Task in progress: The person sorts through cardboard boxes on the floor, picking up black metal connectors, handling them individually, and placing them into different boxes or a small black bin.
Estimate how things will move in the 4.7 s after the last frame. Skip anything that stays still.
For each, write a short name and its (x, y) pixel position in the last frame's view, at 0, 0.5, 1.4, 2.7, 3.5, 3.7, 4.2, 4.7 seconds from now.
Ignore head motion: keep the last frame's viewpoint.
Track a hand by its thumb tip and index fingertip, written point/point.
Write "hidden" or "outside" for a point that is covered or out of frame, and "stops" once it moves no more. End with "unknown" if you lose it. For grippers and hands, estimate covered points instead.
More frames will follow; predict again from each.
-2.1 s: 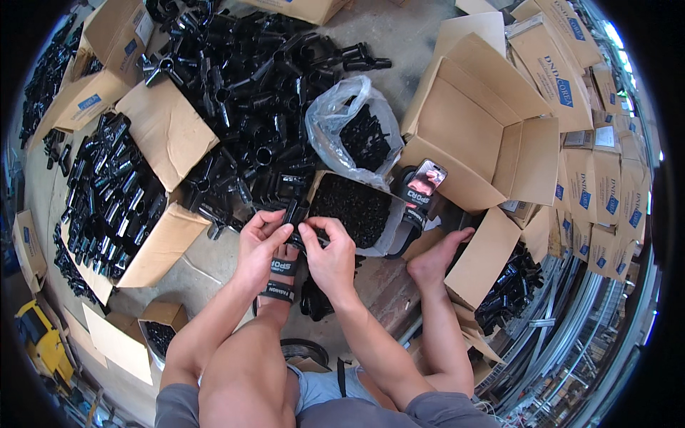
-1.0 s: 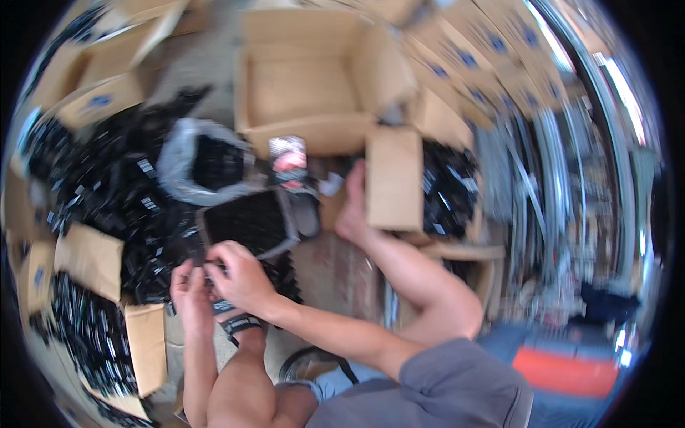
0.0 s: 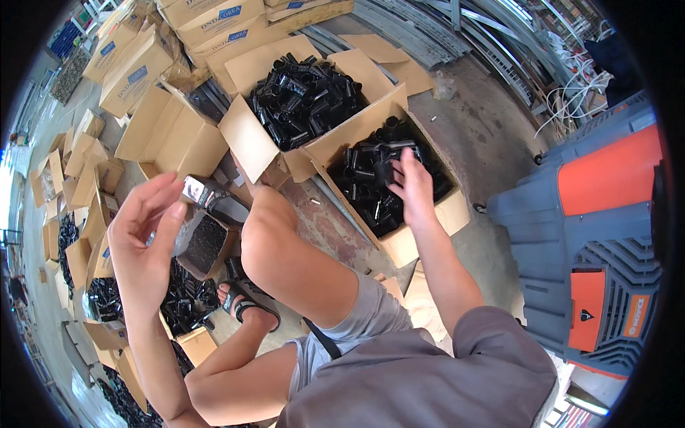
black metal pipe connector: hidden hidden (213, 303) (213, 309) (207, 308) (202, 313) (170, 290) (160, 296)
left hand: (180, 209)/(174, 181) (165, 286)/(157, 266) (222, 302)/(209, 295) (215, 308)/(211, 302) (213, 317)/(208, 308) (210, 324)/(204, 316) (164, 302)/(167, 299) (155, 304)/(155, 297)
right hand: (408, 156)/(394, 164) (380, 186)/(369, 187) (353, 184)/(353, 174) (228, 283)/(233, 276) (209, 305)/(208, 299) (204, 311)/(203, 305) (173, 284)/(173, 280) (172, 280)/(173, 278)

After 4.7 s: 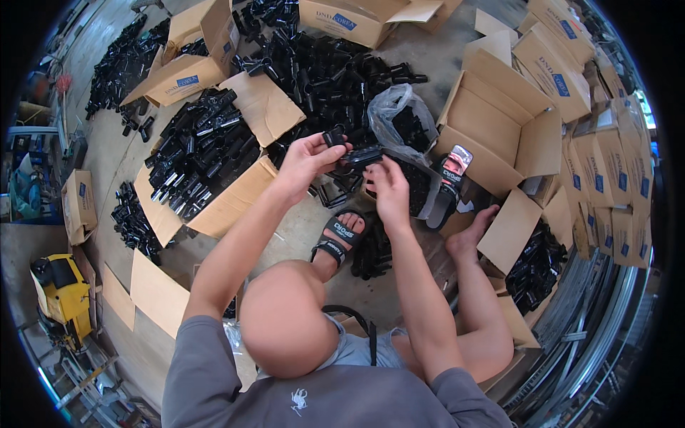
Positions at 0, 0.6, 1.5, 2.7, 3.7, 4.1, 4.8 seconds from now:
black metal pipe connector: (351, 152) (351, 171) (354, 153) (348, 200) (318, 202) (329, 195) (336, 193)
left hand: (343, 148)/(346, 141) (343, 173)/(345, 163) (341, 149)/(351, 149) (327, 189)/(335, 188) (307, 195)/(317, 195) (317, 192)/(318, 186) (328, 192)/(327, 185)
right hand: (375, 167)/(372, 161) (414, 129)/(417, 124) (380, 166)/(381, 161) (352, 197)/(346, 203) (331, 199)/(334, 197) (338, 196)/(338, 189) (342, 191)/(344, 193)

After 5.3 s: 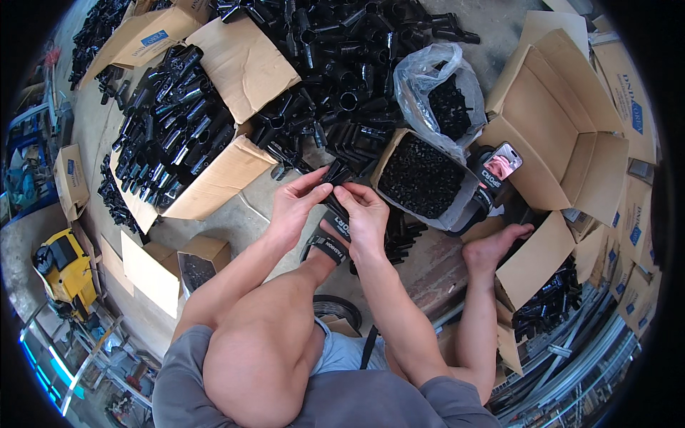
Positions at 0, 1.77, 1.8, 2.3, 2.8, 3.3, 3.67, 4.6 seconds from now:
black metal pipe connector: (336, 184) (334, 195) (333, 195) (336, 199) (405, 277) (465, 382) (488, 408) hidden
left hand: (328, 188)/(328, 169) (322, 196)/(322, 176) (322, 196)/(322, 176) (327, 200)/(328, 182) (401, 295)/(424, 267) (450, 410)/(478, 389) (390, 368)/(414, 340) (332, 304)/(354, 276)
right hand: (340, 187)/(342, 187) (335, 202)/(339, 197) (335, 202)/(340, 196) (342, 203)/(343, 204) (430, 270)/(405, 221) (496, 389)/(490, 375) (495, 423)/(500, 408) (483, 401)/(487, 394)

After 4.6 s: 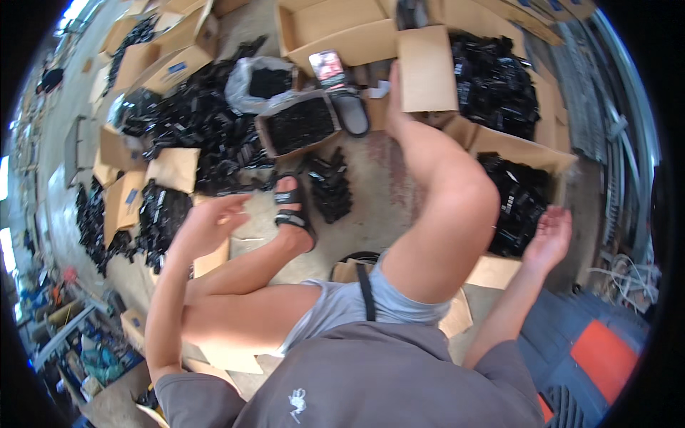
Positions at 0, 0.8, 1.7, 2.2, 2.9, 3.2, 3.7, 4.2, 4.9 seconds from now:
nested bunch of black connector halves: (245, 151) (245, 151) (245, 151) (245, 151) (248, 153) (254, 163) (260, 178) (256, 184) hidden
left hand: (246, 221)/(249, 198) (334, 209)/(347, 185) (341, 215)/(341, 180) (327, 165)/(317, 166) (260, 152)/(249, 144) (266, 164)/(257, 159) (272, 179)/(259, 168) (250, 169)/(250, 167) (261, 157)/(253, 145)
right hand: (565, 216)/(564, 208) (380, 163)/(375, 136) (359, 193)/(352, 158) (358, 203)/(347, 160) (354, 208)/(350, 164) (353, 209)/(349, 164) (359, 204)/(356, 161) (357, 200)/(358, 159) (364, 198)/(358, 158)

